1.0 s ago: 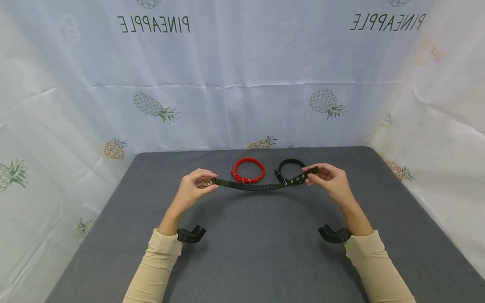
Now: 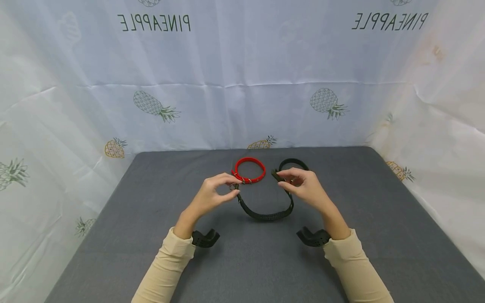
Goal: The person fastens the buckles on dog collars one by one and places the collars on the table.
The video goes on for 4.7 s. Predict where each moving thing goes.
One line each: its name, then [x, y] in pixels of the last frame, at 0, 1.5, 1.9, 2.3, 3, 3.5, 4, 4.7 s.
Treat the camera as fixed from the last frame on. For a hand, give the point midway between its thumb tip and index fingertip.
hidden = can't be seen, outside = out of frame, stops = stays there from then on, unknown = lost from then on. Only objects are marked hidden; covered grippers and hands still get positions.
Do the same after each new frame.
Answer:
left hand: [240, 190] [250, 188] [252, 191] [253, 192] [254, 190] [258, 195] [256, 195] [256, 190]
right hand: [279, 182] [262, 189] [261, 192] [260, 194] [253, 191] [255, 193] [263, 186] [263, 187]

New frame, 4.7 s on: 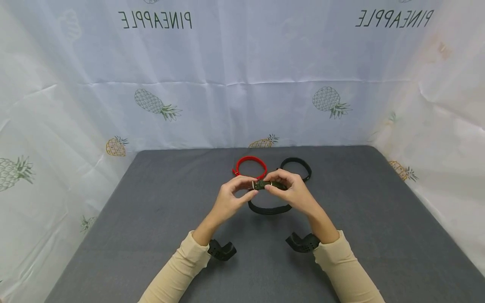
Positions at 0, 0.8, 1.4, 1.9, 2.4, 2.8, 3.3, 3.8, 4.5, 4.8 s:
dark green dog collar: [270, 198] [263, 196] [262, 199] [264, 200] [262, 199] stops
left hand: [257, 190] [258, 191] [257, 188] [258, 190] [254, 186] [249, 182] [237, 173] [235, 171] [252, 183] [254, 186]

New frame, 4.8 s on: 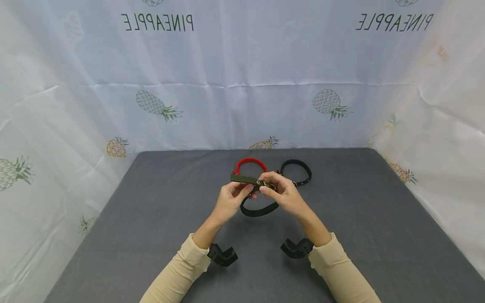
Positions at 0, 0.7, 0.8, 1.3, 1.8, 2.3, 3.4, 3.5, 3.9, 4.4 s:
right hand: [259, 186] [256, 187] [256, 187] [255, 187] [256, 191] [256, 193] [268, 183] stops

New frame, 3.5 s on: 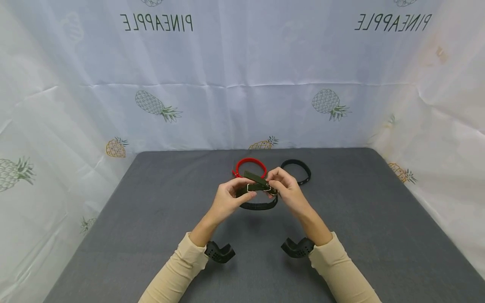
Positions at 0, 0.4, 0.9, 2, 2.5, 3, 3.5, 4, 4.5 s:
left hand: [256, 191] [254, 190] [253, 187] [255, 193] [256, 193] [257, 195] [253, 189] [255, 191] [244, 179]
right hand: [268, 182] [268, 182] [270, 181] [263, 191] [264, 194] [261, 195] [262, 189] [263, 193] [265, 184]

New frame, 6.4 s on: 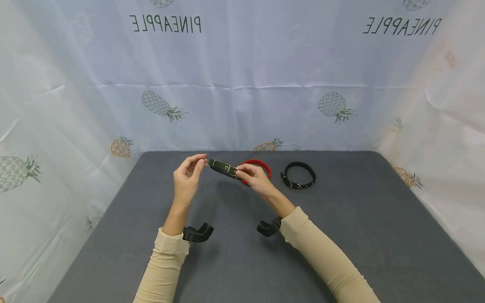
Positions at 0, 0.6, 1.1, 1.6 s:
dark green dog collar: [226, 169] [218, 169] [219, 171] [217, 174]
right hand: [235, 173] [220, 177] [217, 180] [214, 184]

